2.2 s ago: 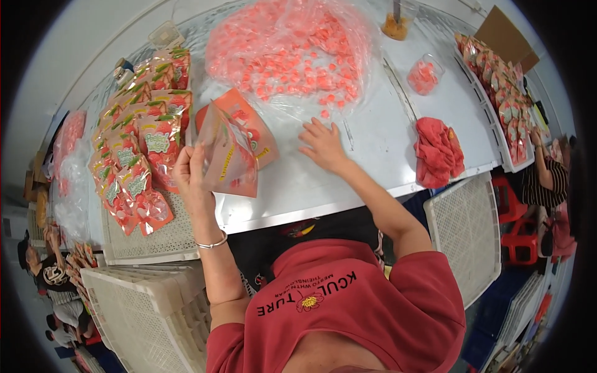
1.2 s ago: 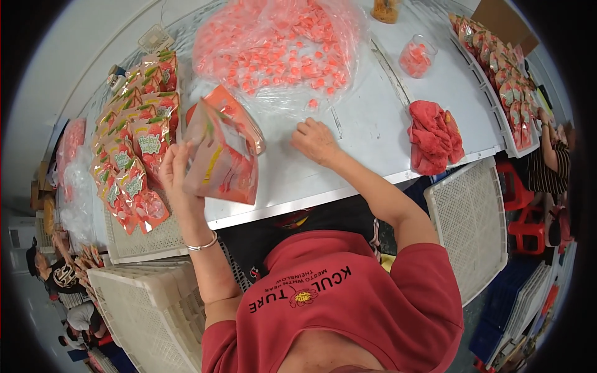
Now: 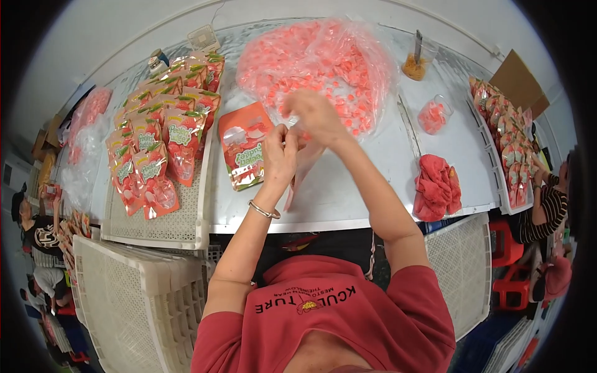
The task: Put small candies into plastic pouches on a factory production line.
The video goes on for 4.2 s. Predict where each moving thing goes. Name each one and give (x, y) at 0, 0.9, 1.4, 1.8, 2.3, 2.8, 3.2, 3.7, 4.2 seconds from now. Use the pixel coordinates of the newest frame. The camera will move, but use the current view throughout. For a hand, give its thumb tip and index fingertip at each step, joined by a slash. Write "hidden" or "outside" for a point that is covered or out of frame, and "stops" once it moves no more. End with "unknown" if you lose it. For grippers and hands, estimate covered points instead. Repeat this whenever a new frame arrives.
red printed candy pouch: (303, 163) (270, 160) (243, 170) (241, 181) (252, 173) (253, 177) (255, 174) (300, 155) (292, 162)
handful of wrapped pink candies: hidden (337, 127) (349, 162) (349, 162) (349, 162) (347, 170) (344, 169) (358, 125) hidden
left hand: (291, 129)/(288, 141) (240, 138)/(240, 155) (209, 151)/(213, 161) (209, 160)/(212, 171) (218, 154)/(219, 167) (216, 155)/(219, 168) (218, 151)/(220, 164) (285, 132)/(282, 145) (281, 125)/(283, 139)
right hand: (292, 104)/(297, 109) (322, 134)/(330, 123) (412, 112)/(395, 106) (366, 157)/(367, 151) (357, 150)/(359, 145) (347, 157)/(347, 142) (342, 166)/(346, 148) (360, 103)/(356, 103) (292, 157)/(292, 136)

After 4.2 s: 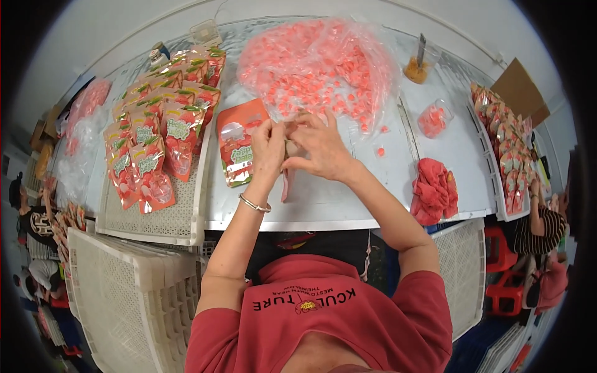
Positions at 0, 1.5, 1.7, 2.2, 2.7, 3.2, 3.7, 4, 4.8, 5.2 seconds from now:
red printed candy pouch: (290, 160) (263, 171) (264, 172) (264, 177) (187, 178) (162, 170) (168, 163) stops
handful of wrapped pink candies: hidden hidden hidden hidden hidden hidden (316, 123) (333, 147) (330, 157) (331, 158)
left hand: (280, 122)/(281, 137) (263, 151)/(267, 143) (261, 156)/(265, 148) (261, 157)/(264, 150) (193, 163)/(199, 159) (185, 169)/(148, 165) (178, 169)/(145, 159) (249, 183)/(243, 161) (242, 172)/(243, 167) (242, 168)/(236, 170)
right hand: (290, 155)/(291, 134) (298, 138)/(296, 129) (297, 155)/(299, 146) (287, 153)/(289, 146) (226, 146)/(223, 144) (168, 143)/(169, 139) (299, 135)/(304, 122) (319, 160)/(320, 146) (345, 124)/(346, 122) (311, 159)/(311, 142)

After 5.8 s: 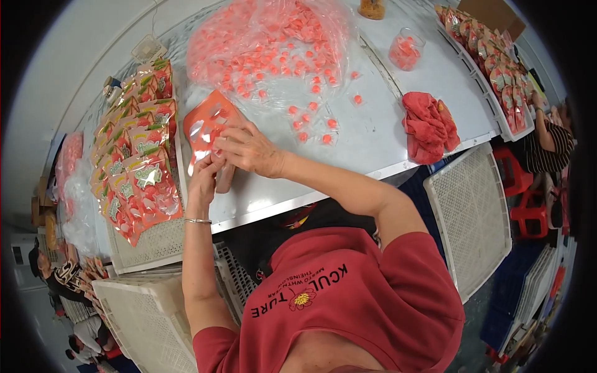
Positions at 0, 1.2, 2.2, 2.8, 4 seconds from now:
red printed candy pouch: (222, 159) (232, 163) (206, 174) (248, 110) (231, 171)
handful of wrapped pink candies: (311, 123) (303, 118) (304, 129) (306, 86) hidden
left hand: (222, 156)/(221, 165) (219, 159)/(217, 173) (187, 169)/(188, 186) (235, 103)/(231, 115) (249, 118)/(244, 116)
right hand: (234, 159)/(232, 155) (292, 129)/(293, 113) (297, 129)/(296, 113) (299, 87)/(297, 85) (260, 116)/(253, 106)

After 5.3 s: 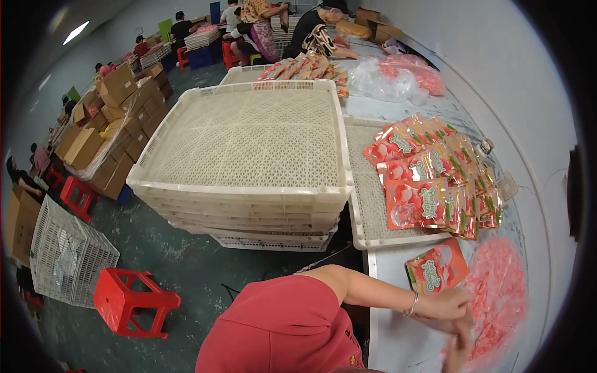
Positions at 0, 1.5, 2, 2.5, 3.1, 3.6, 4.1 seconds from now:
red printed candy pouch: (443, 320) (431, 271) (425, 284) (426, 284) (438, 335) (426, 324) (423, 316)
handful of wrapped pink candies: hidden (420, 355) (419, 346) (418, 343) (476, 348) hidden hidden
left hand: (462, 309)/(461, 306) (441, 246)/(433, 248) (445, 250)/(435, 252) (445, 256)/(436, 259) (458, 322)/(452, 319) (453, 310)/(452, 312) (449, 290)/(441, 294)
right hand: (449, 334)/(458, 322) outside (415, 338)/(427, 339) (416, 342)/(429, 342) (489, 344)/(489, 336) (459, 312)/(456, 319) (459, 302)/(450, 304)

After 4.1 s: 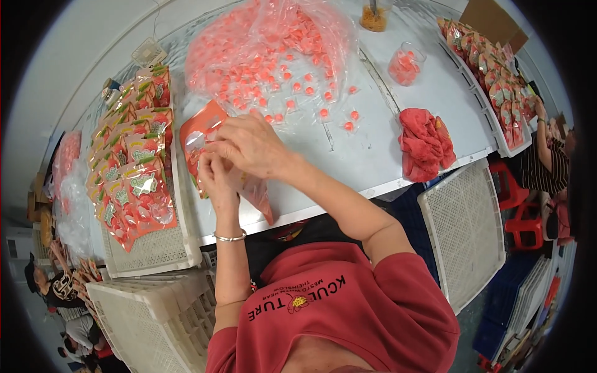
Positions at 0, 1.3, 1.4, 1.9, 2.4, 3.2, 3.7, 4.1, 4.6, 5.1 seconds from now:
red printed candy pouch: (247, 182) (216, 189) (215, 190) (202, 202) (232, 178) (268, 136) (253, 154) (263, 164) (238, 170) (227, 184)
handful of wrapped pink candies: hidden (311, 146) (311, 146) (311, 146) (309, 132) (271, 74) hidden hidden hidden hidden
left hand: (214, 150)/(221, 158) (173, 180)/(177, 192) (172, 180)/(176, 191) (160, 192)/(165, 202) (202, 157)/(207, 167) (247, 115)/(250, 122) (230, 123)/(236, 131) (245, 118)/(263, 127) (212, 138)/(228, 147) (218, 158)/(215, 146)
right hand: (213, 149)/(224, 153) (341, 116)/(344, 105) (343, 117)/(345, 108) (340, 115)/(330, 113) (299, 129)/(301, 121) (256, 71)/(264, 82) (259, 154)/(258, 145) (286, 172)/(278, 148) (257, 164)/(247, 156) (236, 147)/(240, 141)

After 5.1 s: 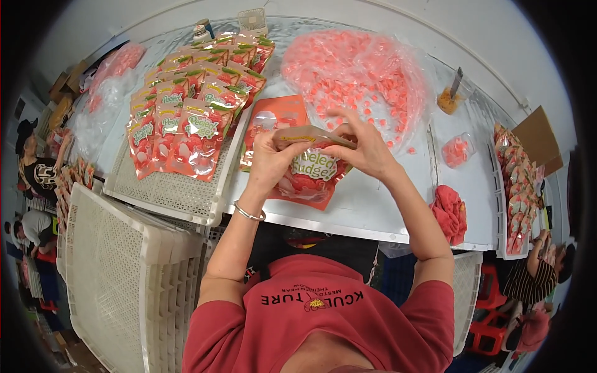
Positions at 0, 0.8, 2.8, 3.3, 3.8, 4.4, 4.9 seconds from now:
red printed candy pouch: (311, 168) (285, 159) (204, 122) (204, 121) (205, 131) stops
red printed candy pouch: (272, 121) (272, 121) (272, 121) (272, 121) (272, 121) (287, 124) (288, 142)
handful of wrapped pink candies: hidden hidden hidden (337, 119) (360, 161) stops
left hand: (309, 144)/(310, 133) (277, 142)/(278, 132) (227, 145)/(191, 123) (210, 138)/(178, 122) (260, 173)/(263, 161) (281, 150)/(273, 150) (278, 139)/(273, 144)
right hand: (330, 143)/(334, 141) (295, 145)/(292, 141) (251, 131)/(258, 109) (319, 129)/(328, 117) (386, 142)/(386, 135) (369, 155)/(371, 146) (300, 158)/(299, 152)

